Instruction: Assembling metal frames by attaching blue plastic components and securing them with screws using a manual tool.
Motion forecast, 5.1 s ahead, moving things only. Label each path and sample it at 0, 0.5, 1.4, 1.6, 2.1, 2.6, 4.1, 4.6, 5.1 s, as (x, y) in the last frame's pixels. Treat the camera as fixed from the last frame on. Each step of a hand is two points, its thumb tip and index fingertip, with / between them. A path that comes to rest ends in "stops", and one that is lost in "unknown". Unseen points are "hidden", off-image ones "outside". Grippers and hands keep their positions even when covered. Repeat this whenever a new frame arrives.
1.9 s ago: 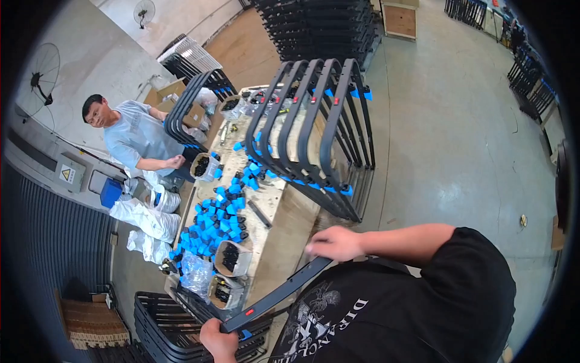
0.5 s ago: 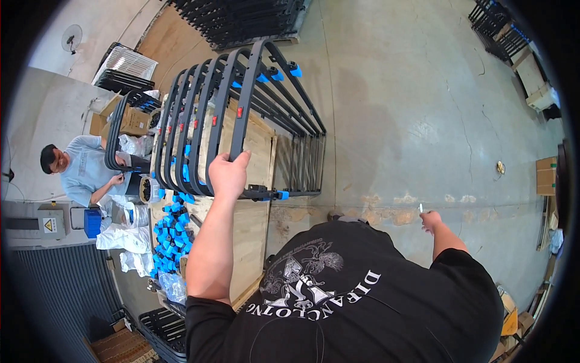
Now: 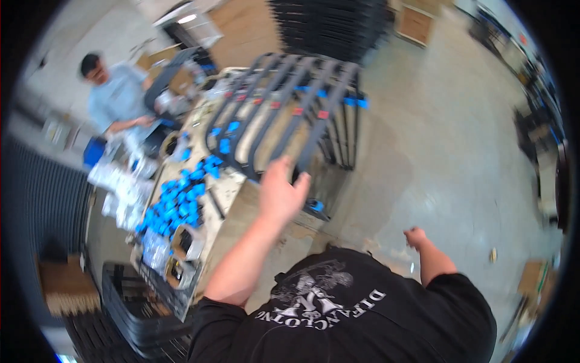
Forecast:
black U-shaped metal frame: hidden (125, 328) (125, 328) (125, 328) (120, 322) (121, 331) outside (178, 359) (180, 313)
left hand: (303, 178)/(289, 164) (271, 339)/(271, 339) (256, 358)/(259, 357) (203, 362)/(206, 361) (132, 335)/(134, 337) (133, 343)/(135, 343) outside outside (166, 337)/(173, 340)
right hand: (405, 232)/(408, 236) (372, 226)/(373, 223) (227, 284)/(229, 279) (217, 289)/(219, 284) (220, 297)/(223, 292) (255, 304)/(260, 299) (200, 345)/(195, 338) (184, 331)/(176, 326) (194, 286)/(183, 280)

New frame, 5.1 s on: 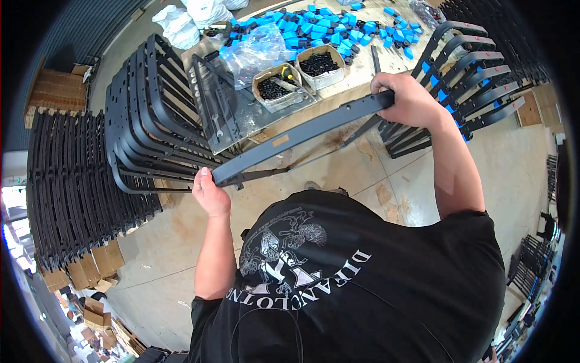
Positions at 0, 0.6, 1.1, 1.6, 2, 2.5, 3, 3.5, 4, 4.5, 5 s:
black U-shaped metal frame: (302, 134) (302, 112) (280, 80) (279, 81) (288, 78) (295, 74) (294, 69) (288, 70) (303, 62) stops
handful of black bolts: hidden hidden hidden hidden hidden hidden hidden (329, 81) (336, 88) (374, 126) (358, 110)
left hand: (202, 170)/(212, 179) (211, 148)/(220, 157) (205, 110)/(210, 124) (200, 113)/(209, 121) (186, 115)/(183, 115) (252, 65)/(241, 76) (254, 60)/(245, 72) (254, 59)/(245, 71) (266, 94)/(263, 92) (283, 90)/(277, 92) (283, 89)/(277, 88)
right hand: (386, 109)/(380, 92) (365, 80)/(365, 68) (337, 39)/(347, 42) (339, 35)/(349, 38) (378, 74)/(379, 72) (310, 70)/(309, 66) (313, 79)/(314, 78) (323, 61)/(319, 65) (333, 77)/(331, 88) (366, 109)/(371, 120) (384, 126)/(383, 135)

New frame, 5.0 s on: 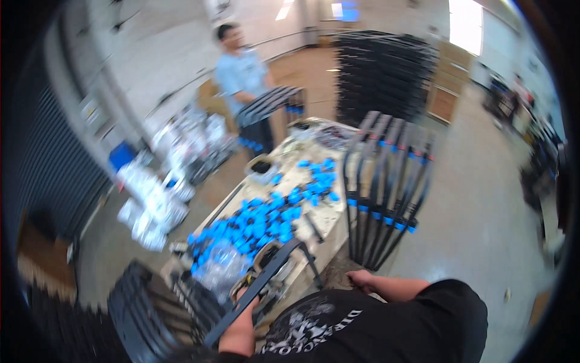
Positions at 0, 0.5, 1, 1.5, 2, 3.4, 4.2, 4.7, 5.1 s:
black U-shaped metal frame: (256, 286) (256, 286) (256, 286) (260, 284) (262, 291) (264, 294) (264, 295) (263, 295) (254, 295)
handful of black bolts: (315, 284) (293, 284) (330, 270) (306, 235) hidden hidden hidden hidden hidden
blue and black plastic fitting: hidden hidden hidden hidden hidden hidden hidden (296, 212) (327, 273)
left hand: (254, 292)/(249, 292) (285, 290)/(283, 284) (245, 305)/(241, 303) (232, 296)/(230, 301) (232, 299)/(229, 304) (230, 301)/(227, 305) (230, 301)/(227, 305) (229, 302)/(226, 305) (295, 302)/(276, 287)
right hand: (343, 273)/(346, 280) (285, 280)/(288, 286) (324, 258)/(326, 266) (297, 225)/(294, 228) (273, 222)/(282, 220) (282, 214)/(291, 212) (284, 211)/(294, 210) (297, 205)/(302, 214) (329, 265)/(311, 267)

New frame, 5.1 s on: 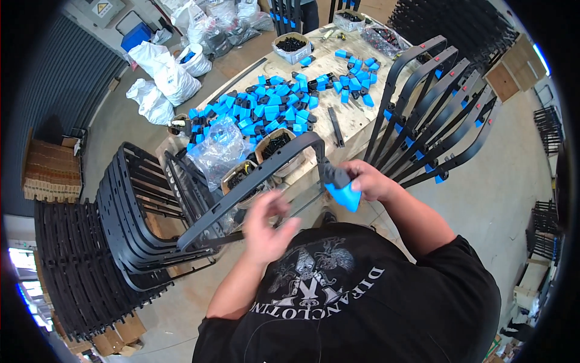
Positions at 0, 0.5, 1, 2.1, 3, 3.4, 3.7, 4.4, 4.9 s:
handful of black bolts: hidden hidden (352, 191) (343, 168) (343, 162) (343, 163) (342, 165) (345, 169) (347, 172)
blue and black plastic fitting: (344, 193) (313, 221) (311, 209) (329, 181) (329, 174) (328, 173) (329, 175) (329, 175) (328, 164)
blue and black plastic fitting: (333, 183) (300, 208) (298, 199) (317, 182) (312, 176) (314, 176) (313, 178) (319, 184) hidden
left hand: (294, 217)/(278, 189) (318, 228)/(310, 195) (311, 198)/(310, 198) (333, 180)/(323, 176) (329, 174)/(319, 170) (329, 176)/(319, 169) (327, 176)/(318, 172) (319, 173)/(318, 174) (337, 181)/(334, 176)
right hand: (352, 186)/(329, 177) (312, 222)/(305, 213) (343, 183)/(338, 186) (333, 158)/(331, 161) (332, 155)/(331, 158) (331, 158)/(331, 162) (329, 157)/(331, 163) (326, 156)/(328, 169) (341, 144)/(332, 169)

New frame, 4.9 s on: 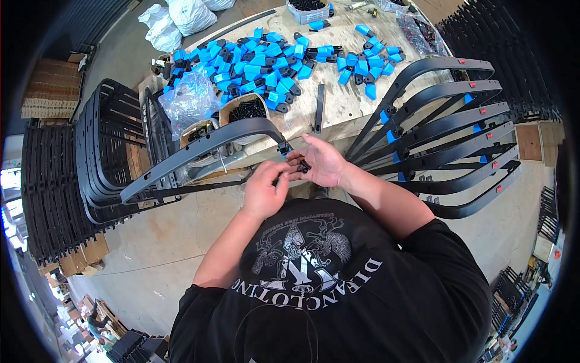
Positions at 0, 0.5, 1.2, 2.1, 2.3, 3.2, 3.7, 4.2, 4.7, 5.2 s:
handful of black bolts: (303, 167) (300, 169) hidden hidden hidden hidden hidden hidden (293, 177) hidden
blue and black plastic fitting: hidden hidden (272, 179) (269, 180) (270, 180) (272, 180) (272, 183) (266, 181) (232, 199) (199, 217)
left hand: (285, 175)/(285, 168) (295, 179)/(293, 172) (272, 150)/(275, 155) (276, 150)/(278, 155) (277, 155)/(276, 151) (276, 150)/(277, 154) (274, 152)/(275, 154) (274, 150)/(276, 159) (289, 182)/(282, 170) (193, 192)/(199, 197)
right hand: (306, 133)/(287, 158) (296, 142)/(281, 163) (287, 153)/(294, 147) (287, 154)/(293, 148) (287, 153)/(294, 147) (287, 154)/(293, 148) (286, 154)/(292, 146) (286, 154)/(293, 149) (285, 152)/(282, 168) (205, 201)/(207, 207)

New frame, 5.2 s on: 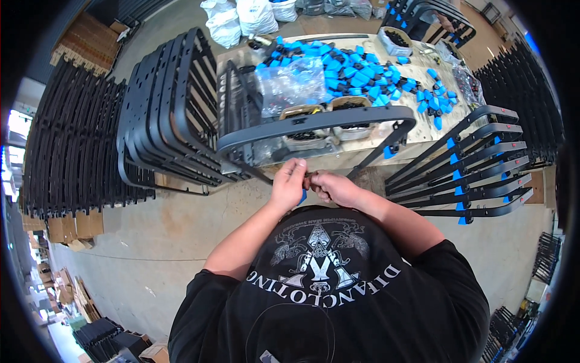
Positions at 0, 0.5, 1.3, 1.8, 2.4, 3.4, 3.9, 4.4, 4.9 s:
blue and black plastic fitting: (303, 194) (269, 196) (251, 189) (250, 185) (248, 184) (241, 172) (245, 177) stops
left hand: (306, 165)/(308, 173) (250, 179)/(257, 184) (234, 178)/(236, 178) (236, 173)/(239, 175) (244, 191)/(239, 178) (253, 188)/(253, 182) (240, 177)/(238, 177) stops
right hand: (314, 178)/(308, 186) (268, 207)/(272, 198) (244, 193)/(246, 185) (245, 191)/(246, 180) (247, 190)/(247, 180) (259, 177)/(258, 183) (252, 176)/(252, 175) (249, 171)/(251, 178) (251, 167)/(254, 175)

